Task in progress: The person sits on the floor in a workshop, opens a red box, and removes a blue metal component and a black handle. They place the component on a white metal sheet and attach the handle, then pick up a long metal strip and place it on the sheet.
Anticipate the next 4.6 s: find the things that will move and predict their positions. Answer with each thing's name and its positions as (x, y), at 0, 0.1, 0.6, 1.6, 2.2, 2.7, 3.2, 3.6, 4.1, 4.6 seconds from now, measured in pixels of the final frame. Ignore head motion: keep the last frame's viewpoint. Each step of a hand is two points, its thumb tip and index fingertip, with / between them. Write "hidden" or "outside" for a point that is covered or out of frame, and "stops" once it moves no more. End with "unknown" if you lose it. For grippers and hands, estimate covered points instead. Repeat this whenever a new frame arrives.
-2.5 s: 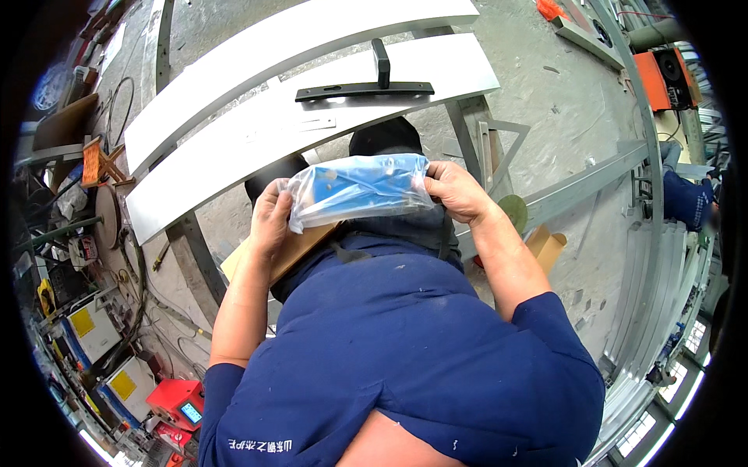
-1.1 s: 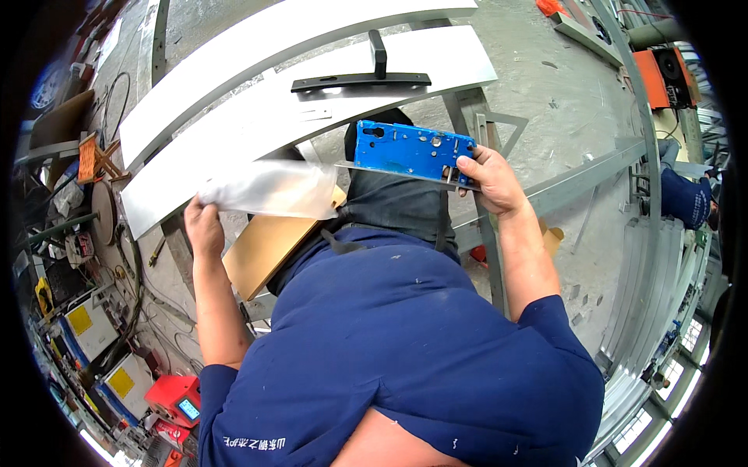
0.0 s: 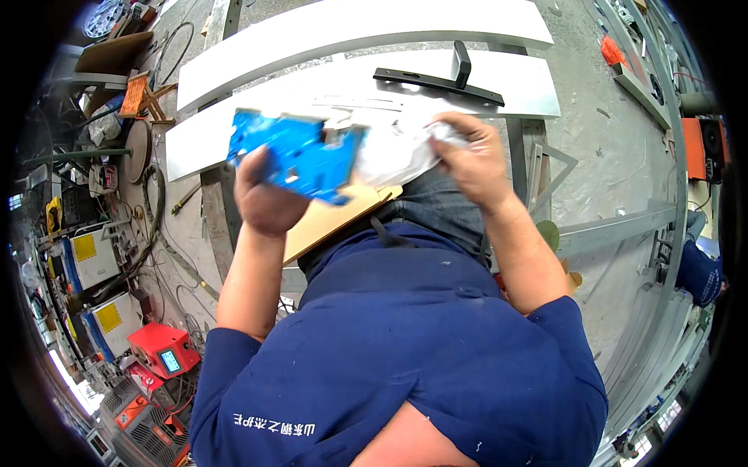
blue metal lock body: (294, 154) (231, 199) (263, 227) (263, 224) (269, 219) (232, 190) (280, 147) (309, 160) (280, 214) (259, 200)
clear plastic bag: (400, 145) (441, 144) (369, 193) (376, 198) (377, 204) hidden hidden hidden hidden hidden
small brown cardboard box: (333, 216) (333, 216) (333, 216) (333, 216) (351, 206) (521, 160) (552, 291) (567, 282) stops
black door handle with backplate: (441, 84) (441, 84) (441, 84) (441, 84) (441, 84) (441, 84) (441, 84) (441, 84) (439, 81) (601, 150)
left hand: (251, 154)/(284, 120) (213, 199)/(233, 161) (251, 233)/(264, 217) (252, 230)/(262, 215) (259, 226)/(271, 209) (215, 197)/(239, 168) (260, 149)/(294, 127) (291, 163)/(303, 139) (266, 224)/(271, 192) (245, 209)/(256, 183)
right hand: (436, 140)/(432, 126) (461, 140)/(458, 129) (375, 209)/(364, 191) (394, 206)/(375, 167) (383, 189)/(379, 177) (573, 210)/(554, 175) (551, 317)/(545, 319) (577, 209)/(590, 207) (464, 92)/(468, 82) (593, 184)/(602, 182)

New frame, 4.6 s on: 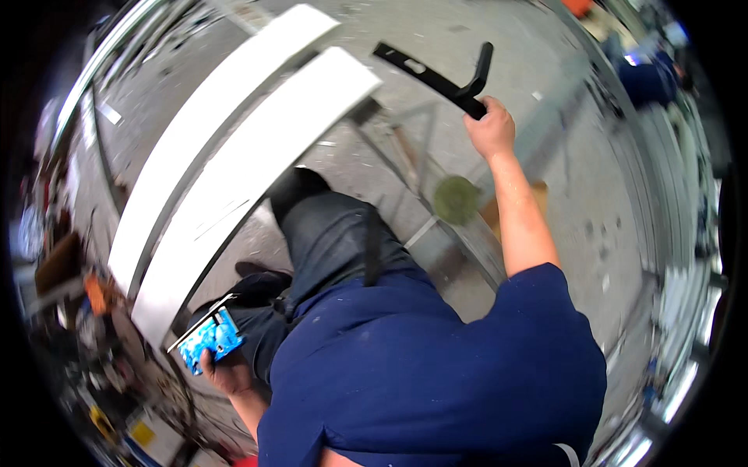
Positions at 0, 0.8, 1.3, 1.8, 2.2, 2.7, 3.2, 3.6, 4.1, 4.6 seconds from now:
blue metal lock body: (208, 340) (198, 321) (222, 315) (226, 312) (223, 299) (228, 304) (227, 298) (207, 308) (195, 301) (192, 304)
black door handle with backplate: (435, 81) (510, 220) hidden hidden hidden hidden hidden (504, 227) (504, 227) hidden
slotted metal strike plate: (222, 218) (222, 218) (222, 218) (222, 218) (222, 218) (222, 218) (222, 218) (196, 216) (203, 211) (505, 191)
long white metal beam: (193, 126) (193, 126) (193, 126) (193, 126) (193, 126) (193, 152) (191, 130) stops
left hand: (203, 353)/(199, 329) (192, 336)/(198, 313) (205, 331)/(202, 312) (207, 335)/(200, 316) (201, 318)/(196, 302) (201, 316)/(201, 298) (198, 312)/(199, 289) (191, 318)/(193, 291) (182, 311)/(185, 289) (182, 312)/(188, 292)
right hand: (469, 111)/(478, 100) (513, 223)/(522, 230) (315, 191)/(290, 149) (301, 165)/(276, 133) (229, 151)/(215, 113) (201, 167)/(182, 147) (191, 182)/(191, 156) (219, 214)/(218, 207) (228, 215)/(223, 210) (511, 186)/(510, 186)

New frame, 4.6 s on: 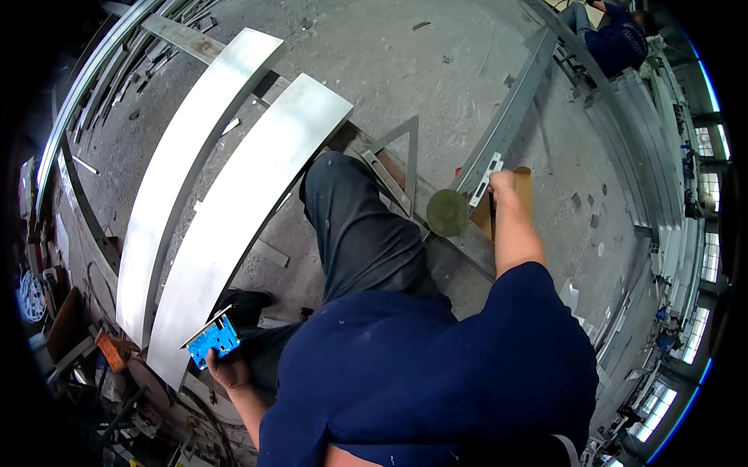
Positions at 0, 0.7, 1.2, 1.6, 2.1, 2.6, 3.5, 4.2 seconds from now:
blue metal lock body: (213, 341) (239, 279) (228, 193) (233, 165) (233, 166) (236, 171) (228, 178) (228, 178)
slotted metal strike plate: (486, 180) hidden hidden hidden hidden hidden hidden (452, 188)
long white metal beam: (236, 212) (236, 212) (236, 212) (236, 212) (236, 212) (236, 212) (230, 220) (189, 216)
left hand: (208, 351)/(208, 332) (236, 284)/(235, 270) (263, 289)/(261, 277) (263, 300)/(261, 290) (263, 296)/(261, 288) (258, 294)/(230, 281) (233, 283)/(194, 267) (164, 254)/(138, 253)
right hand: (491, 175)/(490, 174) (334, 207)/(331, 159) (266, 189)/(232, 161) (271, 157)/(235, 137) (273, 151)/(237, 139) (276, 158)/(233, 129) (346, 118)/(360, 104) (497, 234)/(501, 231)

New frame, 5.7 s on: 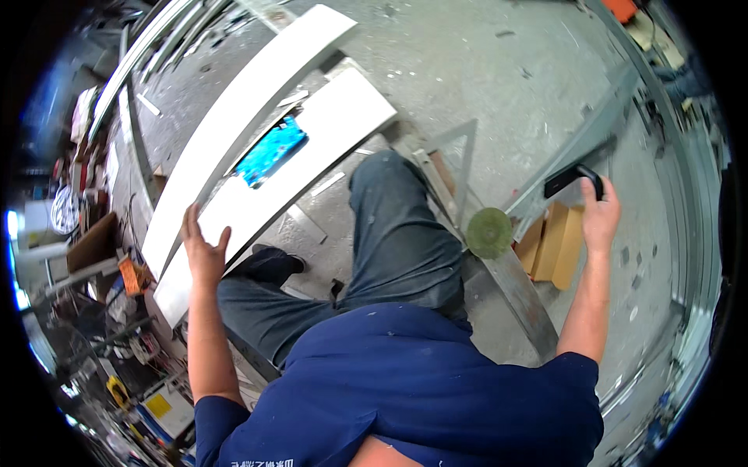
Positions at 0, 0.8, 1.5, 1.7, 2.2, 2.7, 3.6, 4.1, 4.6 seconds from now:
blue metal lock body: (270, 152) (270, 152) (270, 152) (270, 152) (280, 139) (296, 128) (304, 116) (298, 126) (298, 122)
black door handle with backplate: (579, 172) (302, 148) (322, 125) (319, 124) (319, 131) (315, 127) (324, 126) (317, 130) (319, 128)
long white metal beam: (263, 189) (253, 204) stops
left hand: (225, 230)/(194, 204) (279, 195)/(258, 192) (263, 192)/(225, 168) (269, 192)/(230, 168) (274, 180)/(250, 156) (289, 170)/(266, 140) (306, 154)/(284, 117) (289, 169)/(256, 146) (293, 165)/(261, 141)
right hand: (582, 178)/(586, 176) (317, 117)/(292, 76) (362, 87)/(357, 92) (355, 84)/(350, 90) (354, 87)/(349, 93) (356, 86)/(351, 90) (350, 90)/(345, 94) (353, 110)/(353, 88) (351, 106)/(352, 87)

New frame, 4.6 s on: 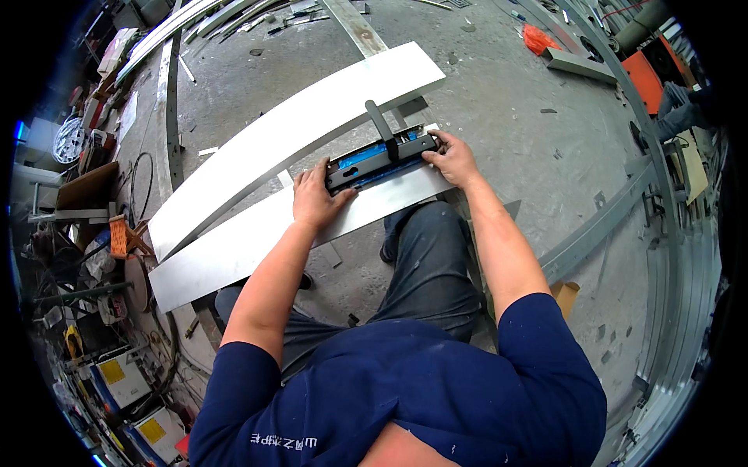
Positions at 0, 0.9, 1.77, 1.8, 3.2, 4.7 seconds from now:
right hand: (422, 155)/(426, 135) (440, 137)/(443, 130) (450, 142)/(446, 137) (450, 142)/(446, 137) (452, 145)/(448, 137) (440, 150)/(440, 141)

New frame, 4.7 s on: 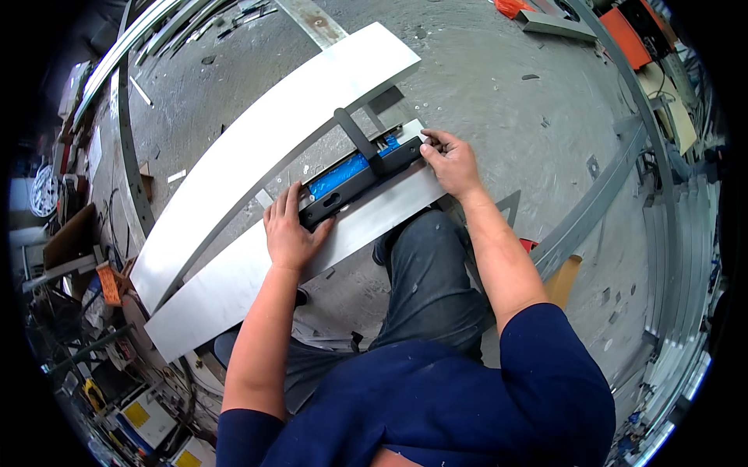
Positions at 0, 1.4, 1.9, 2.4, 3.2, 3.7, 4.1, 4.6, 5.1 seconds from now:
left hand: (328, 220)/(297, 182) (326, 219)/(294, 183) (332, 219)/(299, 182) (333, 222)/(311, 202) (331, 221)/(312, 201) stops
right hand: (423, 148)/(421, 136) (430, 143)/(423, 139) (423, 143)/(425, 135) (426, 144)/(427, 134) (424, 145)/(424, 135) (440, 136)/(430, 137) stops

